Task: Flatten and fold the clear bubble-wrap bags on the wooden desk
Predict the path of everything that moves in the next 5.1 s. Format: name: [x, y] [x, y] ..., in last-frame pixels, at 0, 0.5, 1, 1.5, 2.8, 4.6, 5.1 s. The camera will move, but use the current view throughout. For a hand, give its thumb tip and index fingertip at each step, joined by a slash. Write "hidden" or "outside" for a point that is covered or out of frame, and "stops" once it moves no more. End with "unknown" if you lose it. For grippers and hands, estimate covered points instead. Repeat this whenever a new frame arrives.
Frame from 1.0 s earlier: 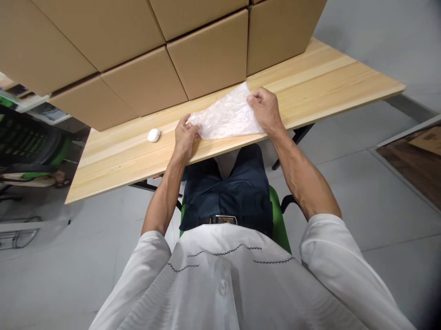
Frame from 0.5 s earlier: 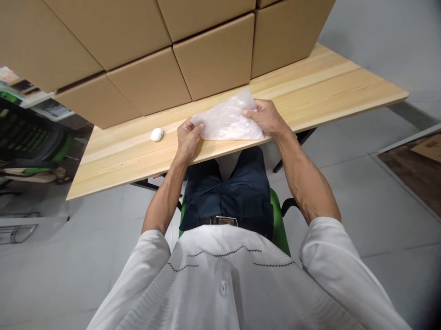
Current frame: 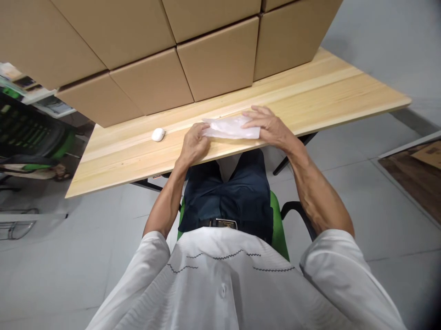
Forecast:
clear pinkish bubble-wrap bag: [231, 128] [231, 133] [227, 132] [220, 129] [216, 132] [242, 125] [241, 128]
left hand: [209, 136]/[210, 128] [214, 142]/[214, 132] [201, 127]/[200, 131] [192, 119]/[185, 125] [184, 122]/[180, 128] [206, 117]/[202, 122] [218, 116]/[205, 94]
right hand: [243, 126]/[238, 127] [244, 149]/[235, 125] [242, 138]/[235, 130] [245, 137]/[235, 131] [239, 131]/[237, 136] [293, 117]/[293, 115] [283, 124]/[290, 96]

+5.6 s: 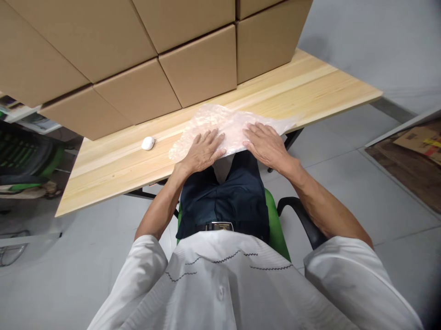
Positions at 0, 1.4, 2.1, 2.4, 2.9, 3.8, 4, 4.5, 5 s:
clear pinkish bubble-wrap bag: [229, 130] [223, 132] [223, 133] [222, 132] [224, 133] [234, 116] [236, 115] [250, 115] [222, 124]
left hand: [225, 151]/[225, 136] [221, 157]/[220, 140] [221, 164]/[219, 140] [222, 164]/[219, 141] [225, 161]/[221, 138] [213, 164]/[221, 154] [227, 159]/[227, 151] [221, 150]/[223, 137] [198, 165]/[200, 167]
right hand: [245, 142]/[240, 131] [231, 131]/[230, 120] [231, 130]/[230, 120] [232, 130]/[232, 121] [219, 125]/[215, 119] unknown

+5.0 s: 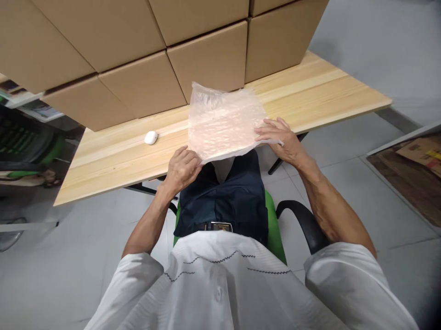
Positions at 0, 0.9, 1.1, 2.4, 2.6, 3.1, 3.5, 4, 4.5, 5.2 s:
left hand: [200, 163]/[201, 166] [197, 134]/[192, 143] [199, 132]/[191, 141] [197, 132]/[193, 141] [195, 136]/[194, 140] [217, 140]/[214, 127] [231, 156]/[227, 136] [227, 157]/[218, 137] [224, 159]/[213, 139] [218, 159]/[211, 139]
right hand: [259, 139]/[254, 143] [267, 132]/[271, 138] [270, 131]/[276, 137] [272, 127]/[274, 135] [271, 128]/[272, 135] [272, 129]/[273, 136] [268, 127]/[273, 134] [267, 123]/[268, 130] [268, 122]/[268, 127] [206, 157]/[207, 137]

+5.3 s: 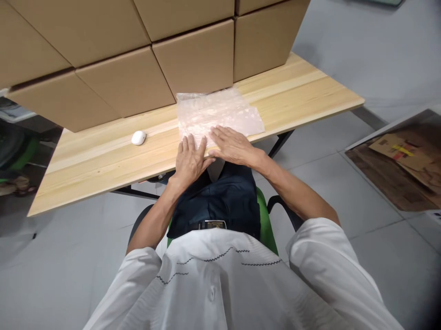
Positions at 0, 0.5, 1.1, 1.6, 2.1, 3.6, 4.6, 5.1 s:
clear pinkish bubble-wrap bag: [217, 117] [216, 118] [216, 117] [213, 121] [211, 121] [211, 121] [210, 119] [210, 123]
left hand: [211, 159]/[203, 138] [214, 158]/[204, 137] [219, 151]/[207, 130] [226, 148]/[220, 129] [228, 154]/[221, 131] [226, 156]/[216, 131] [223, 143]/[217, 126] [223, 155]/[216, 133]
right hand: [206, 152]/[206, 133] [229, 139]/[231, 120] [227, 141]/[228, 121] [217, 153]/[215, 132] [224, 145]/[223, 126] [230, 142]/[233, 121] [235, 127]/[241, 131] [242, 145]/[235, 129]

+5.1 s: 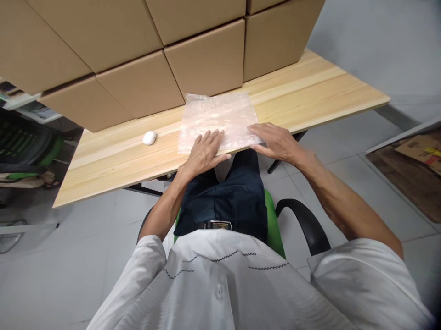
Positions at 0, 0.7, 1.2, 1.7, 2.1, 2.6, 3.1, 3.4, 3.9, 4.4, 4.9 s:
clear pinkish bubble-wrap bag: [218, 123] [222, 120] [225, 48] [230, 117] [227, 133] [226, 128] [227, 130] [226, 130] [222, 128] [223, 128] [224, 123]
left hand: [230, 155]/[223, 133] [219, 144]/[223, 134] [201, 88]/[219, 100] [201, 117]/[204, 125] [195, 135]/[196, 129] [193, 147]/[189, 123] [205, 166]/[205, 144] [205, 164]/[206, 146] [201, 162]/[202, 150] [194, 158]/[200, 148] [189, 147]/[187, 153]
right hand: [250, 145]/[244, 129] [249, 127]/[238, 128] outside [231, 123]/[223, 110] [232, 131]/[227, 122] [228, 128]/[226, 118] [259, 143]/[243, 131] [256, 148]/[240, 138] [251, 141]/[240, 140] [253, 142]/[238, 138] [251, 138]/[244, 137]

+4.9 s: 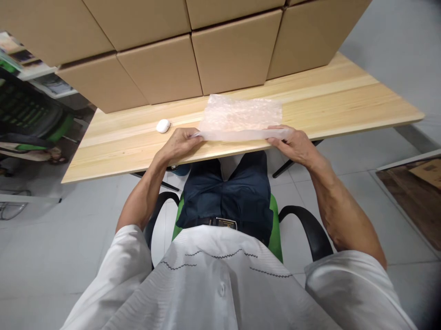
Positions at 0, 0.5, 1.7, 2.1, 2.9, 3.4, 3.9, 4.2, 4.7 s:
left hand: [202, 140]/[199, 145] [207, 131]/[200, 134] [204, 129]/[199, 132] [209, 129]/[205, 132] [211, 129]/[209, 131] [209, 127]/[207, 130] [208, 125]/[208, 123] [207, 124]/[205, 116] [230, 143]/[227, 127]
right hand: [267, 139]/[260, 137] [270, 132]/[278, 141] [273, 121]/[281, 127] [276, 136]/[286, 142] [214, 149]/[211, 131] [219, 152]/[218, 134] [219, 150]/[222, 132] [219, 149]/[223, 131] [223, 149]/[223, 131]

